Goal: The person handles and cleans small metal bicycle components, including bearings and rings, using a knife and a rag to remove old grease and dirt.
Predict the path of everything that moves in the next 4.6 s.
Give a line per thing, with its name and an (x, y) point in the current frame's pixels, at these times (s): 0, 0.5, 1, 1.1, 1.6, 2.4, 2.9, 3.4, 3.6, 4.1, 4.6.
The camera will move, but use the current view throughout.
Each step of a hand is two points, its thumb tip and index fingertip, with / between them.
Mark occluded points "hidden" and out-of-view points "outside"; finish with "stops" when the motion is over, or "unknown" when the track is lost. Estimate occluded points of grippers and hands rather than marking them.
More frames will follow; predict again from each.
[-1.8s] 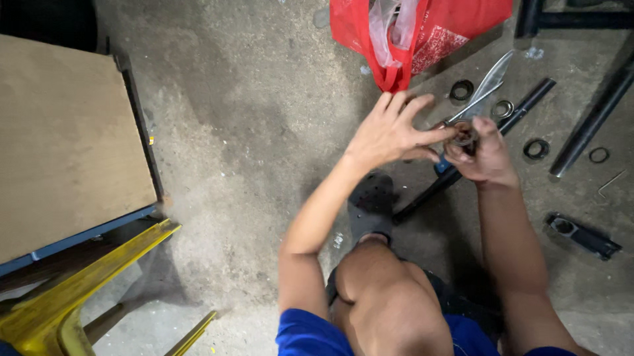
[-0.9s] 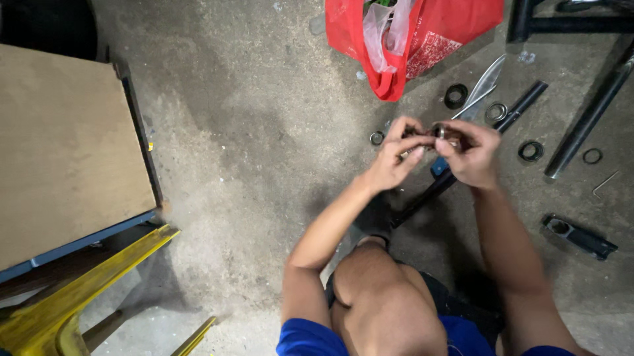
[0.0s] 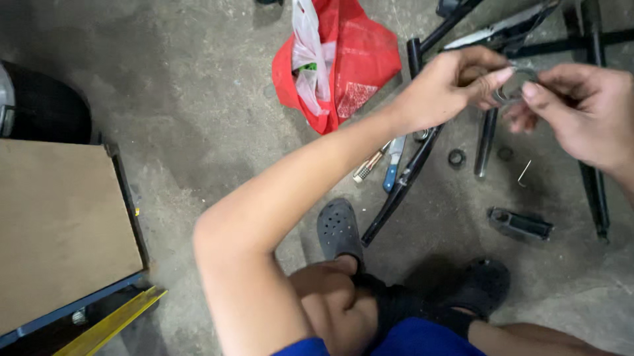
thin dark metal ring: (514, 85) (522, 101) (526, 106) (525, 104) (528, 102) (520, 105) (497, 109) (486, 117) (480, 127) (450, 162) (444, 155)
black headset bearing cup: (457, 158) (457, 158) (457, 158) (457, 158) (457, 158) (457, 158) (457, 158) (457, 158) (457, 158) (457, 158) (473, 132)
left hand: (506, 79)/(508, 73) (514, 101)/(499, 107) (512, 108)/(509, 114) (510, 107)/(505, 114) (512, 103)/(500, 110) (504, 106)/(496, 108) (488, 109)/(480, 108) (474, 115)/(471, 112) (467, 124)/(467, 119) (397, 96)/(395, 93) (391, 105)/(390, 102)
right hand: (527, 86)/(519, 93) (525, 115)/(513, 116) (521, 117)/(513, 123) (524, 115)/(515, 122) (521, 124)/(514, 129) (520, 115)/(513, 125) (501, 118)/(494, 123) (490, 126)/(486, 132) (483, 131)/(478, 139) (453, 163)/(462, 164) (453, 153)/(467, 154)

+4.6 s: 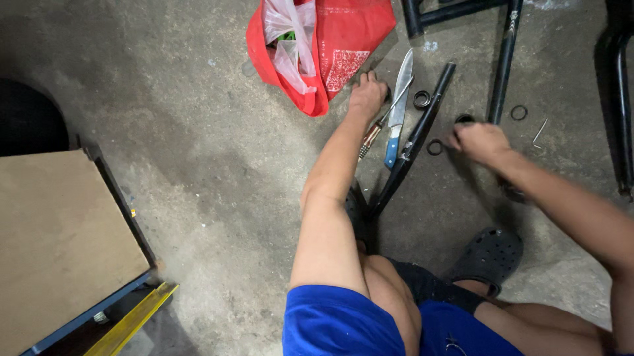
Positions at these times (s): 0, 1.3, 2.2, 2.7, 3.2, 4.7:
black headset bearing cup: (465, 122) (451, 111) (474, 114) (481, 121) (480, 127) (481, 102)
caged ball bearing ring: hidden (423, 100) (472, 102) (479, 108) (476, 113) (476, 92)
left hand: (380, 94)/(378, 90) (424, 103)/(419, 91) (459, 123)/(470, 95) (468, 112)/(480, 91) (461, 129)/(470, 114) (466, 88)/(470, 74)
right hand: (447, 140)/(462, 139) (450, 127)/(460, 103) (472, 124)/(477, 89) (486, 122)/(481, 89) (490, 115)/(482, 96) (495, 86)/(481, 79)

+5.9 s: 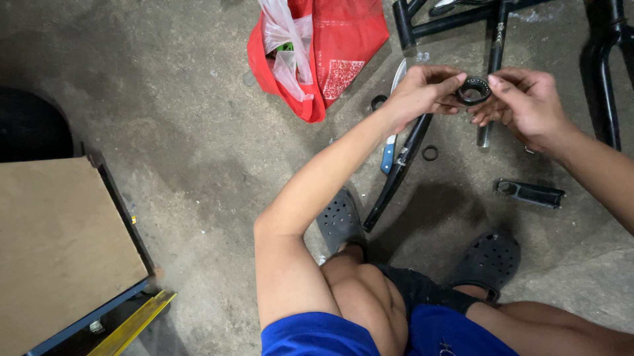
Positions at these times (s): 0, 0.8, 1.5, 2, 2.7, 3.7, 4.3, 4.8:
red tote bag with plastic inside: (314, 53) (314, 53) (314, 53) (304, 42) outside outside (428, 14) (433, 27)
black headset bearing cup: (474, 91) (438, 98) (345, 121) (312, 129) (306, 115) hidden hidden (338, 94)
caged ball bearing ring: (474, 89) (438, 97) (345, 121) (312, 129) (306, 113) hidden hidden (338, 93)
thin silver washer ring: hidden hidden hidden hidden (382, 69) (382, 69) (366, 83) (352, 95)
left hand: (462, 78)/(468, 78) (436, 86)/(437, 79) (369, 123)/(369, 123) (314, 126)/(311, 125) (308, 110)/(308, 107) (363, 64)/(365, 53) (367, 65)/(369, 57) (340, 83)/(338, 84)
right hand: (492, 80)/(483, 82) (455, 91)/(448, 86) (389, 118)/(390, 105) (305, 90)/(308, 48) outside outside outside (366, 110)/(373, 103)

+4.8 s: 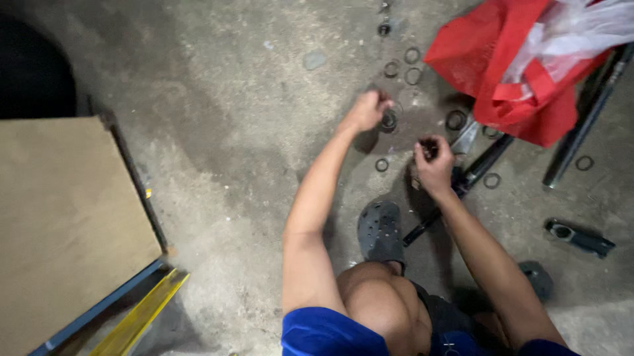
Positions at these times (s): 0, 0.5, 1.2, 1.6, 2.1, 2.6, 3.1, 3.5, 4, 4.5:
thin silver washer ring: (393, 109) (395, 117) (395, 116) (405, 111) (408, 111) (415, 106) (392, 118) (392, 119) stops
left hand: (391, 103)/(386, 102) (393, 112)/(386, 111) (395, 101)/(391, 104) (405, 107)/(398, 100) (395, 88)/(390, 103) (398, 108)/(393, 108) (386, 117)/(381, 113) (387, 120)/(382, 114) stops
right hand: (418, 146)/(426, 141) (404, 122)/(405, 121) (400, 119)/(403, 115) (410, 114)/(411, 111) (417, 111)/(420, 109) (421, 108)/(422, 108) (401, 119)/(406, 116) stops

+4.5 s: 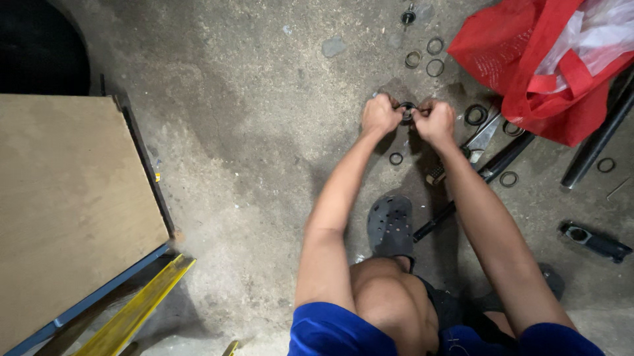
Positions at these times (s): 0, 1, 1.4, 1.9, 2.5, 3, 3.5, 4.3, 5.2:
black headset bearing cup: (407, 113) (407, 108) (407, 108) (407, 108) (406, 108) (406, 109) (409, 109) (444, 109) (435, 130)
thin metal washer ring: (435, 67) (437, 61) (426, 76) (411, 106) (406, 106) (406, 107) (408, 107) (445, 108) (437, 128)
left hand: (404, 110)/(395, 106) (395, 94)/(383, 98) (405, 87)/(397, 87) (405, 102)/(401, 95) (402, 103)/(397, 98) (402, 104)/(396, 101) (403, 103)/(396, 101) (439, 104)/(436, 98) (431, 123)/(422, 124)
right hand: (414, 111)/(420, 110) (433, 71)/(439, 65) (426, 83)/(432, 74) (423, 103)/(425, 97) (415, 104)/(418, 98) (412, 108)/(416, 101) (415, 108)/(418, 102) (457, 103)/(457, 101) (440, 136)/(443, 122)

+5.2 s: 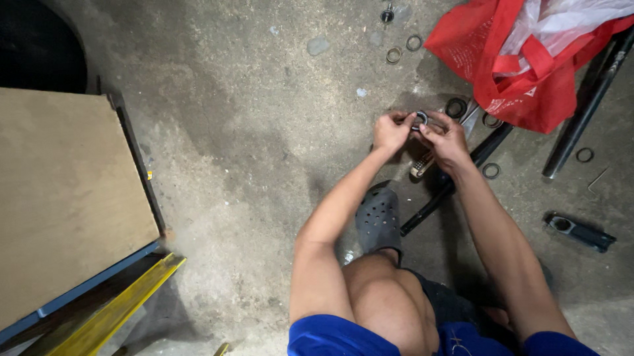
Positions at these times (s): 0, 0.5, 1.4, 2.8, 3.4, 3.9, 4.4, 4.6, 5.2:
black headset bearing cup: (419, 122) (412, 127) (506, 124) outside outside stops
left hand: (414, 115)/(407, 117) (405, 133)/(405, 123) (508, 125)/(512, 111) (629, 153)/outside (629, 159)/outside (626, 155)/outside outside outside (630, 146)/outside
right hand: (423, 126)/(425, 113) (420, 132)/(419, 121) (564, 118)/(561, 124) outside outside outside outside outside outside

